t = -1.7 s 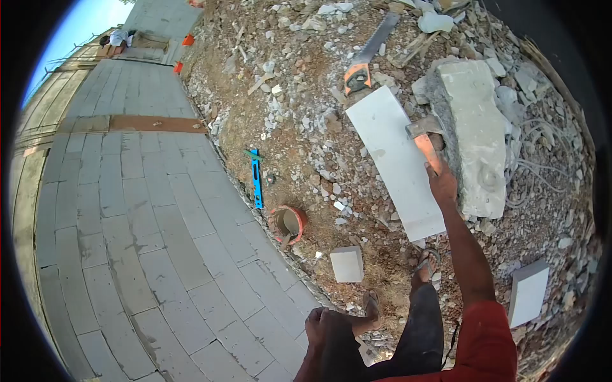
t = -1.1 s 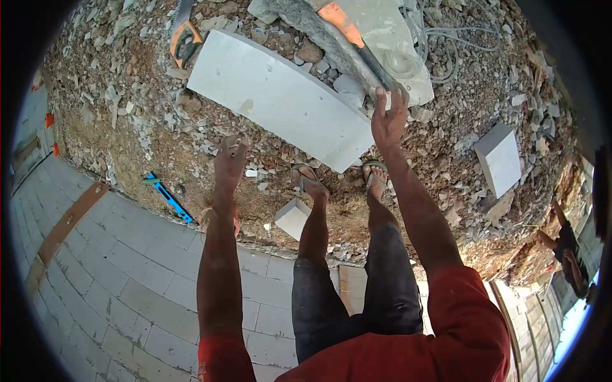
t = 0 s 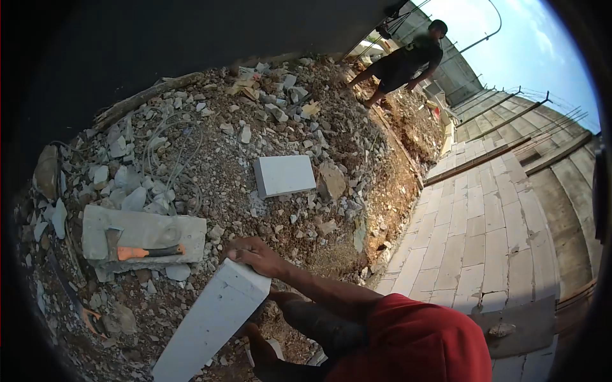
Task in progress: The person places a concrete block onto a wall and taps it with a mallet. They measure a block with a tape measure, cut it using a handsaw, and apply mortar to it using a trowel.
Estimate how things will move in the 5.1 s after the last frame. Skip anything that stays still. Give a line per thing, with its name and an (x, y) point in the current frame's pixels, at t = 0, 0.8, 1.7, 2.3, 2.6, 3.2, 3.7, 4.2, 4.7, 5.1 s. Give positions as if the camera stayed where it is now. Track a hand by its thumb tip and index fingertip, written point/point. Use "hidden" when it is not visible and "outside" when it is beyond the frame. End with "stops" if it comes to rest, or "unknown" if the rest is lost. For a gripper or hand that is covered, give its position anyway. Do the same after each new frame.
large white concrete block: (210, 320) outside outside hidden hidden hidden hidden hidden hidden hidden
left hand: (175, 361)/(182, 351) outside (440, 361)/(426, 363) (552, 305)/(548, 305) unknown
right hand: (232, 249)/(234, 254) (220, 259)/(222, 276) outside unknown

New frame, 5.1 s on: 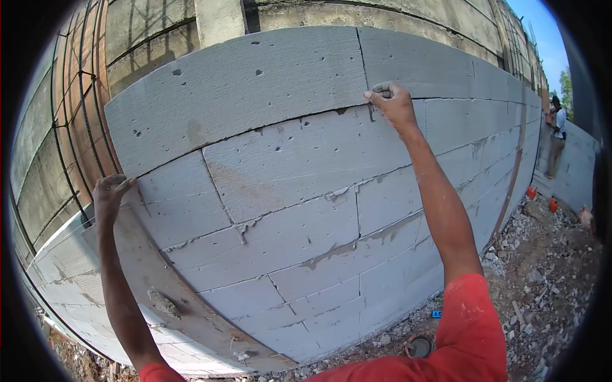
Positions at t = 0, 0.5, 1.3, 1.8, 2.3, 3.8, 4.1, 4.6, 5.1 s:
green-handled mallet: (472, 311) (472, 311) (472, 311) (472, 311) (472, 311) (472, 311) (478, 301) (479, 300) (428, 282)
left hand: (130, 178)/(125, 178) (130, 176)/(121, 187) (130, 176)/(120, 185) (125, 180)/(120, 176) (309, 342)/(301, 341) outside outside outside (274, 332)/(267, 328)
right hand: (366, 89)/(374, 89) (363, 102)/(374, 100) (362, 100)/(376, 101) (384, 122)/(394, 127) outside (464, 322)/(468, 323) (473, 306)/(474, 308) (473, 292)/(474, 291) (421, 288)/(427, 276)

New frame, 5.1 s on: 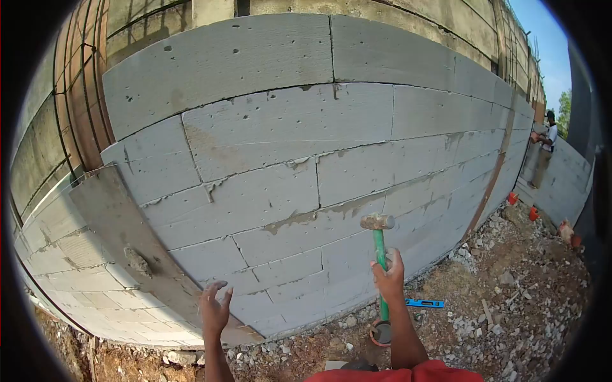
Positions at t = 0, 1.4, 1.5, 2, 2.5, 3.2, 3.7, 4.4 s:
green-handled mallet: (381, 256) outside outside outside (57, 120) (73, 125) (83, 129) (191, 138)
left hand: (230, 288)/(224, 285) (202, 21)/(191, 27) (202, 21)/(191, 27) (200, 23)/(189, 26) (205, 37)/(189, 27) (205, 33)/(195, 26) (208, 34)/(195, 27) (182, 49)/(181, 36)
right hand: (373, 261)/(380, 251) outside outside outside (61, 122)/(60, 115) (81, 122)/(77, 121) (84, 125)/(81, 122) (185, 156)/(202, 133)

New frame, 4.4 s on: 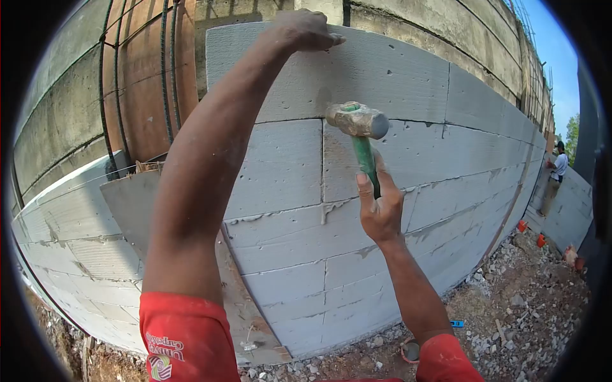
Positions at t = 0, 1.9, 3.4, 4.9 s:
green-handled mallet: (364, 155) hidden (421, 156) (486, 63)
left hand: (338, 46)/(328, 30) (348, 43)/(321, 17) (413, 117)/(423, 94) (410, 91)/(401, 34)
right hand: (362, 174)/(374, 152) (426, 41)/(433, 37) (419, 154)/(426, 150) (480, 69)/(477, 63)

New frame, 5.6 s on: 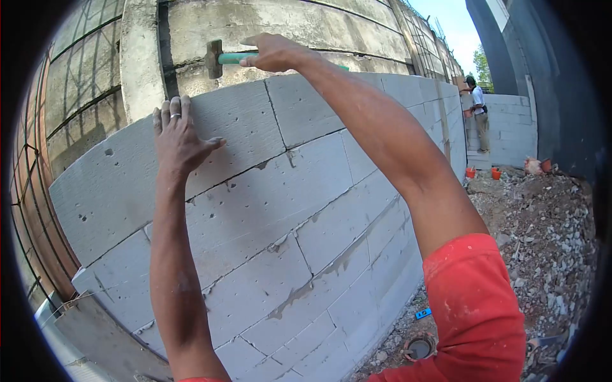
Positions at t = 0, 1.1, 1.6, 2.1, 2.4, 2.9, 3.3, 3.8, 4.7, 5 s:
green-handled mallet: (253, 59) outside (466, 366) (504, 375) stops
green tape measure: (442, 318) (442, 318) (442, 318) (442, 318) (442, 318) (442, 318) (442, 318) (442, 318) (425, 341) (361, 380)
left hand: (218, 140)/(183, 93) (398, 244)/(388, 231) outside (407, 353)/(395, 357) outside outside outside outside (394, 373)/(394, 377) (353, 376)/(357, 376)
right hand: (244, 60)/(247, 49) outside (482, 355)/(483, 357) outside outside (441, 374)/(437, 377) (446, 373)/(446, 373) (441, 325)/(446, 319) (425, 339)/(419, 344) outside/(352, 372)

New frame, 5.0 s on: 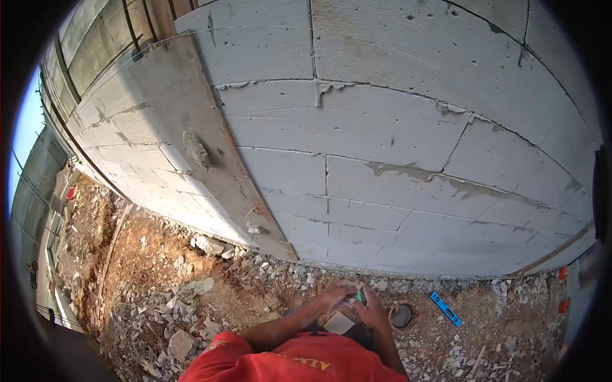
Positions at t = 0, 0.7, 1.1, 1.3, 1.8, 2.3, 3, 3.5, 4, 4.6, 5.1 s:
green tape measure: (360, 297) (316, 196) (440, 27) outside outside outside (451, 92) (311, 324) (323, 352) (321, 327) (352, 307)
left hand: (359, 285)/(360, 287) (242, 179)/(232, 176) (149, 8)/(158, 8) outside/(172, 3) outside/(170, 2) outside/(169, 1) (144, 20)/(161, 13) (308, 308)/(305, 303) (322, 341)/(317, 335) (322, 327)/(320, 325) (353, 311)/(352, 305)
right hand: (356, 296)/(363, 281) (310, 201)/(320, 167) (439, 32)/(440, 9) outside outside outside (432, 89)/(444, 68) (301, 323)/(313, 312) (324, 340)/(321, 339) (375, 342)/(379, 342) (396, 372)/(399, 375)

